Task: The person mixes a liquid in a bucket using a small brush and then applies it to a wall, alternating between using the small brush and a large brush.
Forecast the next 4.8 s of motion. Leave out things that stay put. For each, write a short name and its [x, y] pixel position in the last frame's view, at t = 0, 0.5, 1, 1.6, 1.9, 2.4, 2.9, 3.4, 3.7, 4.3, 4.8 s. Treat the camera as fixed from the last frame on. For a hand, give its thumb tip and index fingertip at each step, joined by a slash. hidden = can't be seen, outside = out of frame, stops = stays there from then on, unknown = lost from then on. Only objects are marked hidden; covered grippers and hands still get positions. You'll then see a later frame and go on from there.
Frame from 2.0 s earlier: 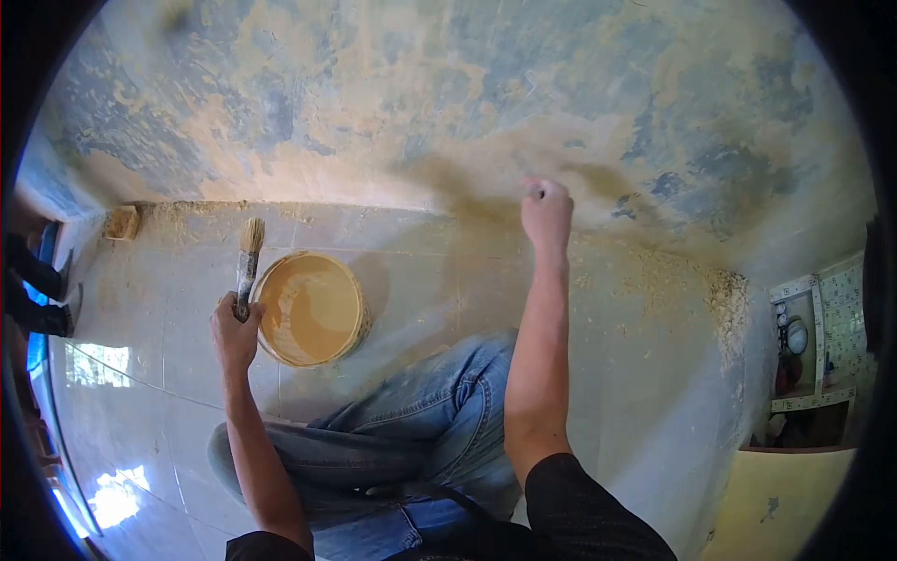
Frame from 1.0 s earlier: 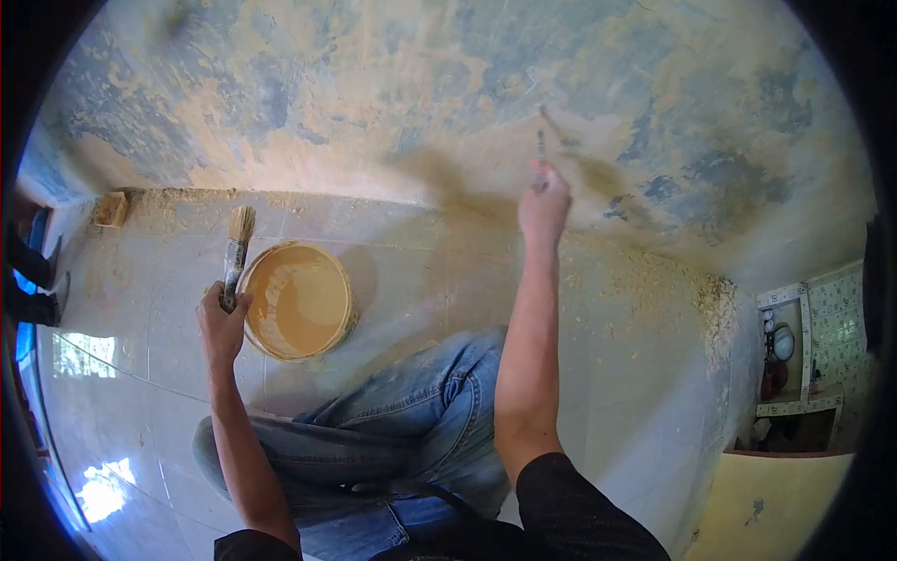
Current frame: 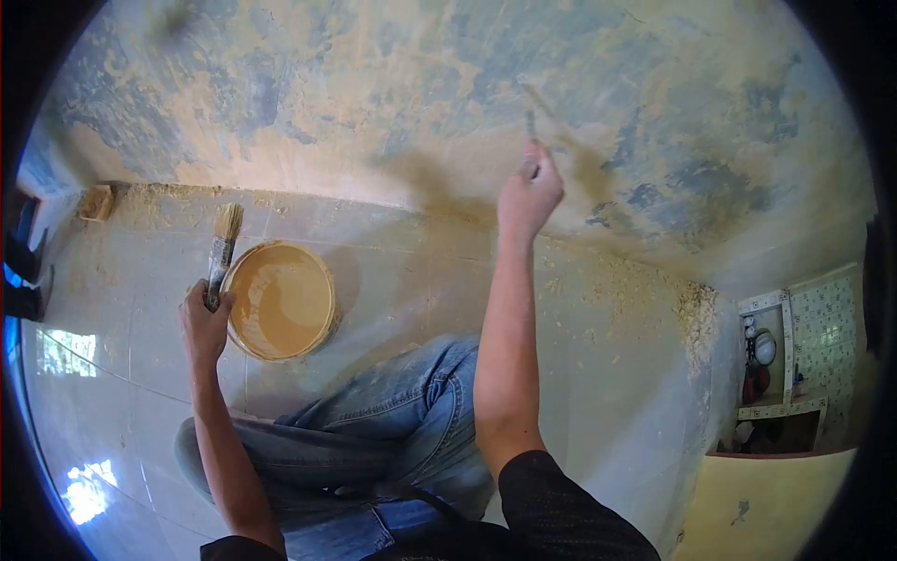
large wide paintbrush: [221, 252] [221, 254] [236, 263] [237, 299] [238, 286] stops
small thin paintbrush: [531, 129] [480, 185] [529, 141] [573, 134] [422, 197] [463, 166] [479, 159] [450, 163] [478, 159] [453, 181] [471, 174]
left hand: [228, 294]/[211, 301] [227, 295]/[212, 302] [234, 299]/[217, 295] [227, 328]/[206, 328] [222, 309]/[214, 321] [229, 314]/[224, 333] stops
right hand: [529, 151]/[530, 141] [486, 173]/[482, 165] [525, 162]/[523, 147] [559, 164]/[565, 149] [429, 204]/[435, 198] [468, 173]/[469, 169] [473, 164]/[469, 160] [448, 167]/[451, 146] [468, 184]/[470, 163] [462, 193]/[459, 185] [480, 188]/[476, 182]

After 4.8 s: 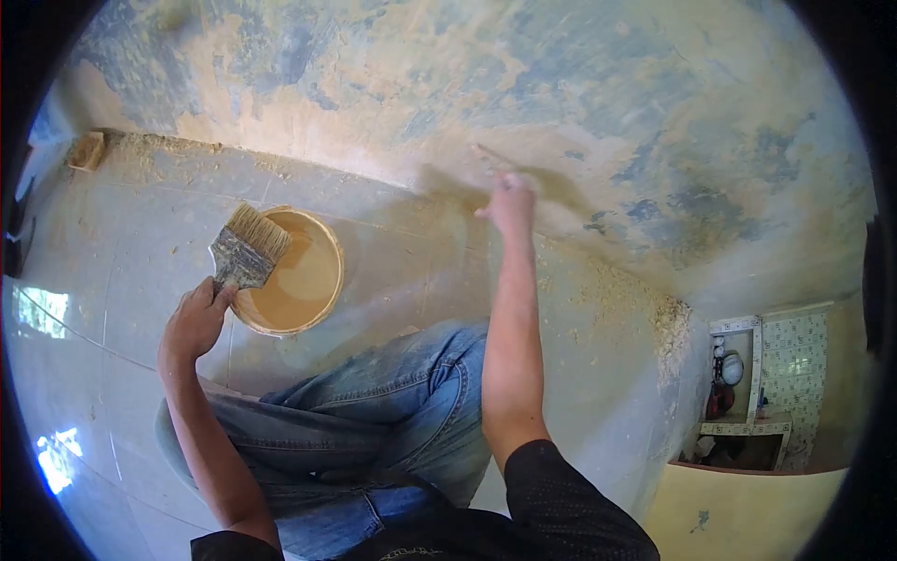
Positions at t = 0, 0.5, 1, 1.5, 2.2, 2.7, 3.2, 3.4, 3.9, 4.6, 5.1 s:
small thin paintbrush: [492, 165] [499, 165] [563, 137] [515, 153] [533, 153] [524, 147] [495, 152] [594, 169] [570, 150] [521, 148] [577, 151]
right hand: [499, 181]/[494, 174] [497, 173]/[495, 158] [545, 163]/[543, 151] [518, 171]/[523, 149] [537, 171]/[540, 152] [522, 160]/[521, 144] [480, 165]/[471, 155] [577, 165]/[598, 151] [562, 170]/[574, 152] [521, 154]/[527, 135] [568, 169]/[575, 154]

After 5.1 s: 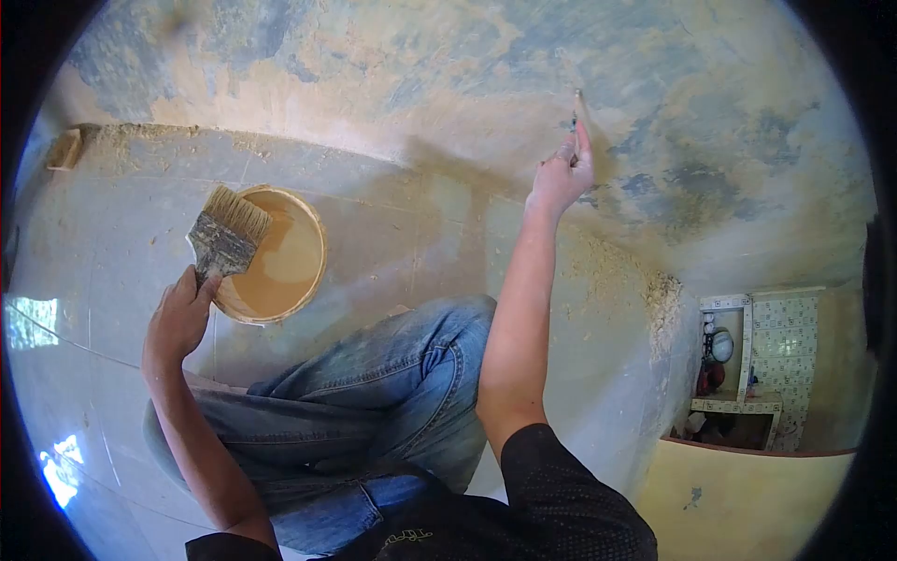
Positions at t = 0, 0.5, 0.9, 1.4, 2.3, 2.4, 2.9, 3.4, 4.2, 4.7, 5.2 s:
large wide paintbrush: [223, 243] [222, 243] [221, 243] [222, 243] [224, 244] [223, 243] [222, 244] [222, 243] [222, 244] [218, 239] [177, 202]
small thin paintbrush: [575, 122] [578, 127] [519, 115] [561, 99] [503, 118] [489, 117] [562, 85] [526, 95] [500, 120] [381, 152] [256, 259]
left hand: [212, 274]/[200, 288] [212, 274]/[202, 285] [212, 274]/[202, 282] [211, 275]/[199, 285] [213, 274]/[203, 283] [211, 275]/[203, 283] [211, 276]/[203, 287] [215, 273]/[204, 287] [213, 274]/[202, 283] [202, 264]/[192, 284] [174, 233]/[174, 262]
right hand: [565, 140]/[572, 125] [570, 144]/[582, 126] [516, 127]/[519, 102] [540, 122]/[545, 102] [498, 129]/[498, 105] [489, 125]/[488, 99] [546, 111]/[557, 91] [529, 118]/[532, 100] [496, 120]/[499, 104] [401, 157]/[390, 153] [276, 253]/[277, 251]

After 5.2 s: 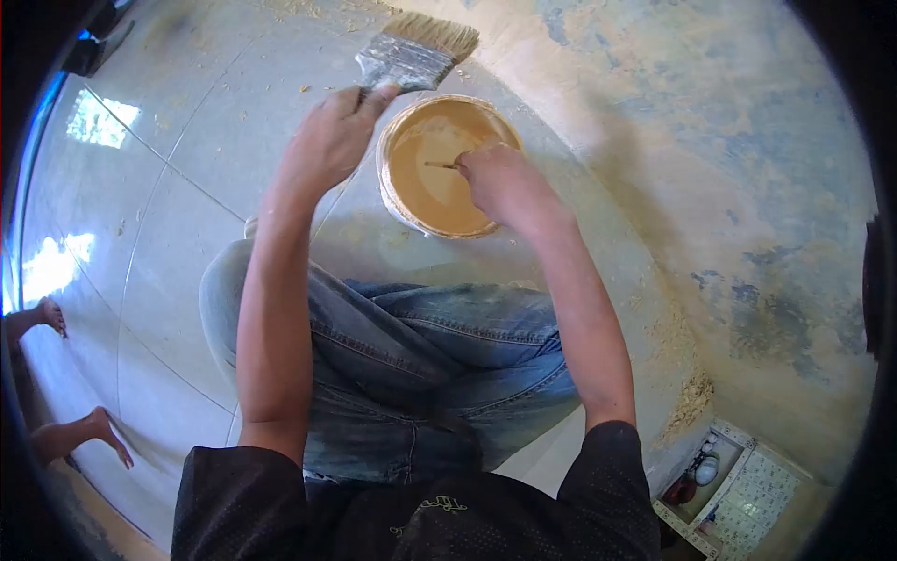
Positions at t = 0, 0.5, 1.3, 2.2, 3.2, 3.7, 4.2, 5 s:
large wide paintbrush: [406, 62] [420, 72] [415, 53] [456, 60] [456, 67] [445, 66] stops
small thin paintbrush: [444, 165] [442, 174] [441, 176] [445, 147] [449, 137] [441, 136] [431, 135] [413, 166]
yellow bucket: [450, 165] [454, 167] [455, 170] [479, 193] [490, 196] [485, 196] stops
left hand: [390, 88]/[358, 117] [399, 127]/[373, 117] [405, 125]/[385, 109] [441, 143]/[424, 120] [449, 145]/[436, 124] [442, 144]/[427, 127] stops
right hand: [472, 172]/[467, 170] [460, 172]/[465, 175] [476, 184]/[456, 172] [454, 180]/[448, 165] [445, 172]/[438, 165] [442, 174]/[433, 166] [438, 172]/[429, 160] [433, 190]/[423, 181]

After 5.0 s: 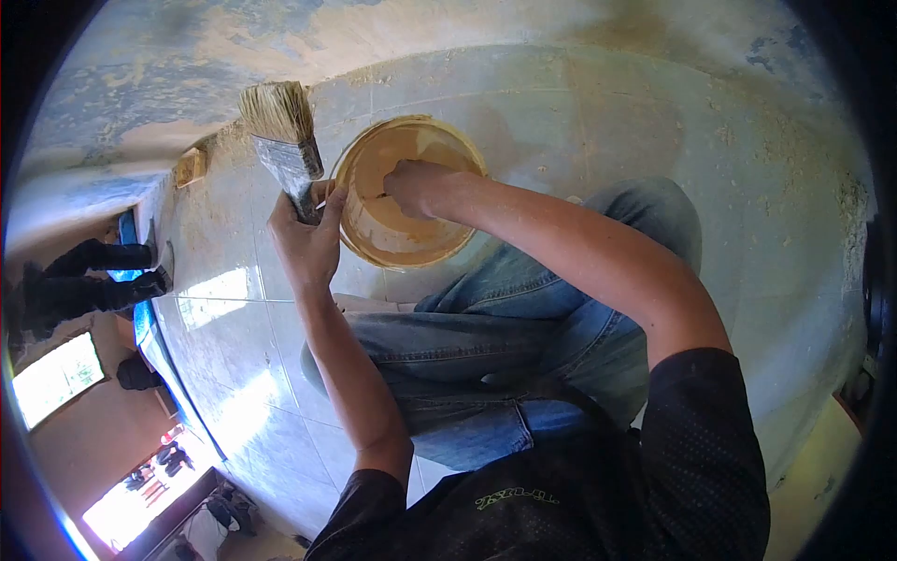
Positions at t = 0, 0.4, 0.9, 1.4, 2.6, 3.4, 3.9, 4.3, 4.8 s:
large wide paintbrush: [287, 154] [291, 155] [281, 159] [272, 179] [312, 199] [322, 156] [334, 159] [326, 158] [326, 158]
small thin paintbrush: [380, 196] [383, 193] [472, 30] outside outside outside outside outside outside
yellow bucket: [409, 192] [402, 198] [372, 180] [363, 186] stops
left hand: [339, 187]/[328, 186] [334, 189]/[324, 187] [308, 192]/[307, 197] [290, 211]/[279, 220] [321, 235]/[306, 245] [326, 190]/[314, 197] [344, 200]/[322, 193] [307, 188]/[288, 191] [301, 184]/[285, 193]
right hand: [409, 199]/[403, 196] [411, 186]/[404, 189] [505, 33]/[484, 41] outside outside outside outside outside outside

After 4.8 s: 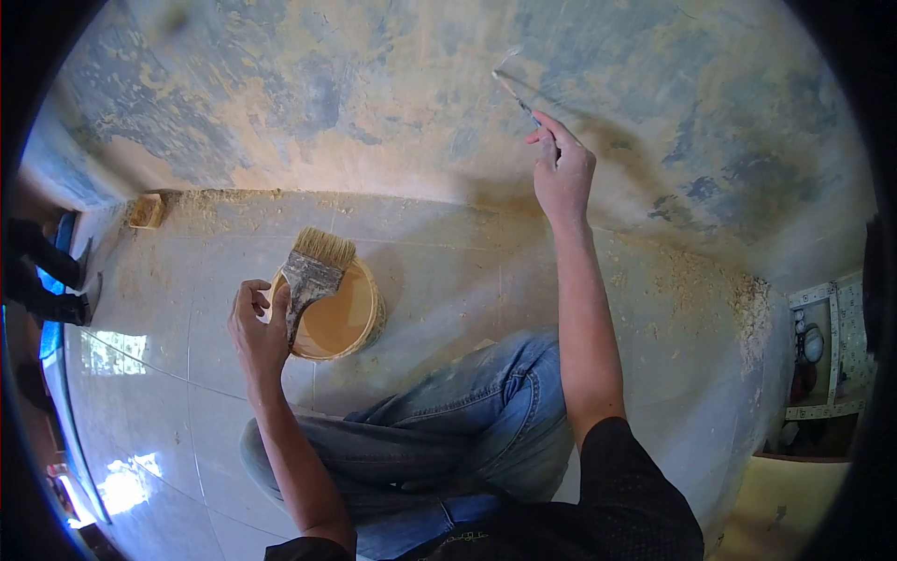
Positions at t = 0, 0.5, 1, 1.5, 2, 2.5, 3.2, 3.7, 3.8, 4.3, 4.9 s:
small thin paintbrush: [521, 105] [539, 86] [520, 103] [521, 102] [529, 92] [493, 134] [496, 133] [538, 92] [524, 126] [476, 159] [490, 139]
left hand: [285, 289]/[268, 291] [284, 287]/[268, 291] [280, 287]/[265, 291] [284, 287]/[268, 291] [283, 291]/[268, 292] [287, 289]/[272, 291] [294, 289]/[279, 291] [282, 288]/[272, 295] [278, 287]/[272, 298] [260, 283]/[269, 296] [266, 281]/[274, 295]
right hand: [548, 136]/[538, 115] [552, 135]/[547, 105] [541, 148]/[534, 111] [545, 149]/[527, 111] [549, 143]/[541, 102] [527, 165]/[511, 132] [530, 157]/[516, 127] [551, 135]/[549, 105] [531, 151]/[525, 126] [504, 171]/[490, 155] [520, 162]/[502, 140]

